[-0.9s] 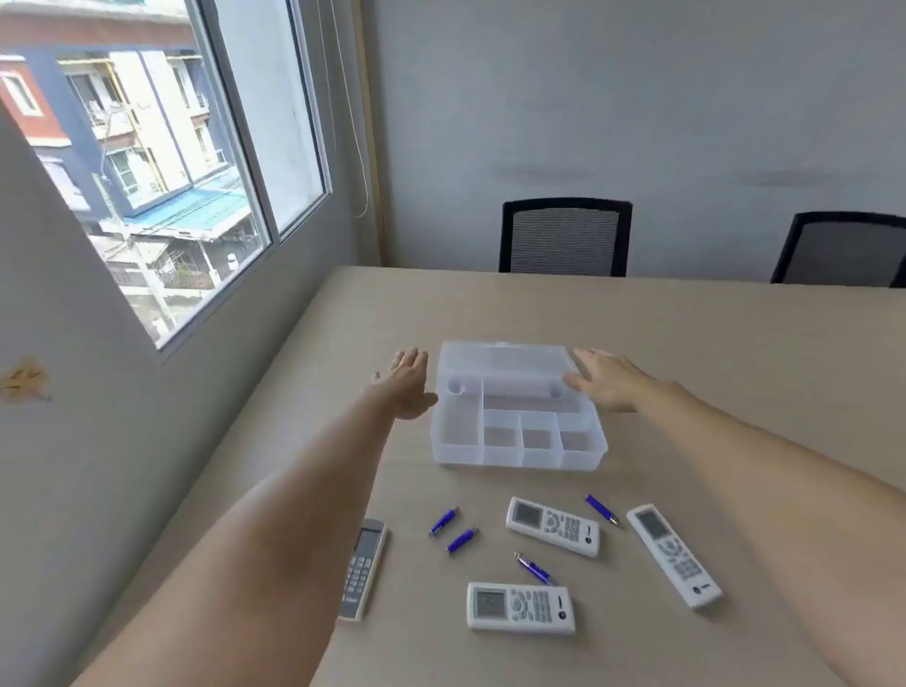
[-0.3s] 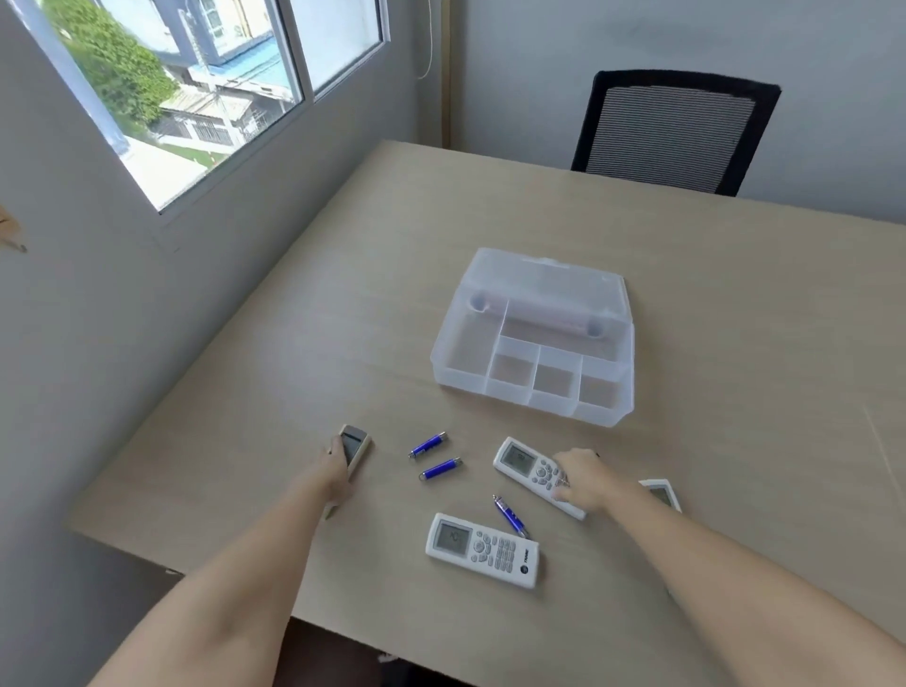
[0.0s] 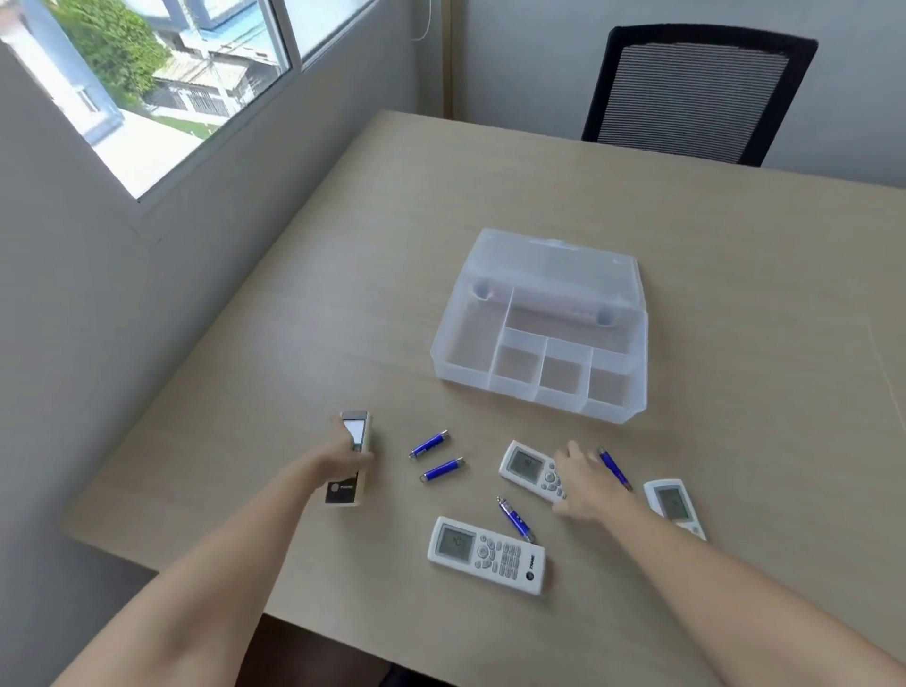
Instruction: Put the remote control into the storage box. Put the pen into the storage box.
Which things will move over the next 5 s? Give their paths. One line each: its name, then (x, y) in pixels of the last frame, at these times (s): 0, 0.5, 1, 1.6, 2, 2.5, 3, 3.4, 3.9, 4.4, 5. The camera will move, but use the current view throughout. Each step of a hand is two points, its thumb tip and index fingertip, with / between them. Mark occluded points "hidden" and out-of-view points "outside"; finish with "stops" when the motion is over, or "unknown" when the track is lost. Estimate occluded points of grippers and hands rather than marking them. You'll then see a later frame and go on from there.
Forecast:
grey remote control: (348, 459) (472, 326) (484, 343) stops
white remote control: (542, 475) (589, 318) (557, 320) (550, 328) (555, 335) (555, 335) (555, 335) hidden hidden hidden hidden
white remote control: (487, 554) (487, 554) (487, 554) (487, 554) (488, 552) (508, 494) (560, 318) (544, 341) hidden hidden hidden
white remote control: (677, 513) (677, 513) (677, 513) (677, 513) (686, 540) (696, 518) (682, 321) (632, 309) (553, 329) stops
blue pen: (430, 443) (430, 443) (430, 443) (430, 443) (430, 443) (430, 443) (430, 443) (430, 443) (430, 443) (430, 443) (453, 448)
blue pen: (614, 469) (614, 469) (614, 469) (614, 469) (614, 469) (614, 469) (614, 469) (614, 469) (614, 469) (614, 469) (587, 474)
left hand: (365, 460)/(340, 429) (490, 337)/(474, 314) (484, 345)/(471, 326) (480, 342)/(479, 318) (483, 541)/(486, 512) (477, 519)/(492, 475) (554, 312)/(558, 303) (536, 327)/(551, 325) (450, 306)/(452, 278) (457, 306)/(449, 286) (451, 453)/(441, 451)
right hand: (556, 506)/(564, 473) (587, 356)/(604, 332) (563, 342)/(561, 321) (590, 333)/(581, 316) (667, 493)/(687, 483) (671, 521)/(687, 524) (675, 312)/(668, 320) (633, 306)/(636, 304) (555, 318)/(550, 310) (579, 324)/(575, 317) (586, 480)/(599, 477)

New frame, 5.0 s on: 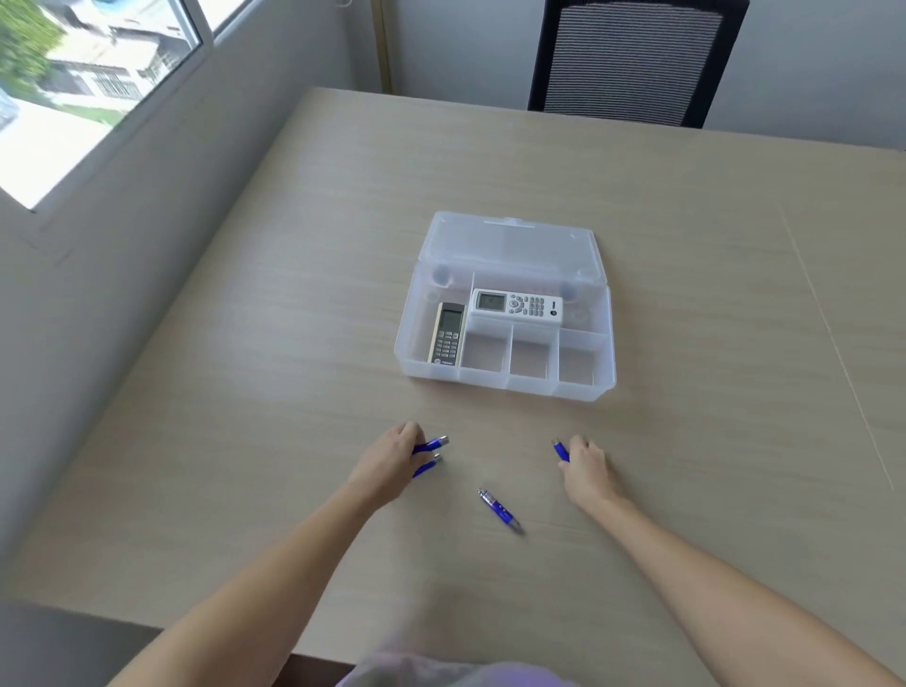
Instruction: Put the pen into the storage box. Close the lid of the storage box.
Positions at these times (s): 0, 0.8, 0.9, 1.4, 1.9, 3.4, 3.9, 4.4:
blue pen: (428, 446) (462, 361) (470, 344) (493, 336) (575, 343) (569, 373) (569, 373) hidden
blue pen: (425, 466) (467, 376) (478, 361) (502, 353) (577, 365) (561, 371) (561, 371) hidden
blue pen: (563, 453) (592, 365) (612, 342) (582, 368) (591, 371) (591, 371) (591, 371) hidden
blue pen: (501, 511) (581, 373) (600, 347) (588, 361) (578, 373) (578, 373) (578, 373) hidden
left hand: (426, 452)/(416, 451) (467, 376)/(466, 382) (480, 355)/(481, 358) (504, 342)/(500, 344) (568, 360)/(567, 356) (413, 313)/(408, 301) (363, 287)/(420, 307) (454, 358)/(410, 331)
right hand: (563, 460)/(575, 455) (577, 372)/(585, 391) (599, 342)/(602, 361) (580, 377)/(594, 380) (606, 365)/(602, 367) (585, 274)/(597, 259) (600, 300)/(598, 304) (534, 373)/(615, 332)

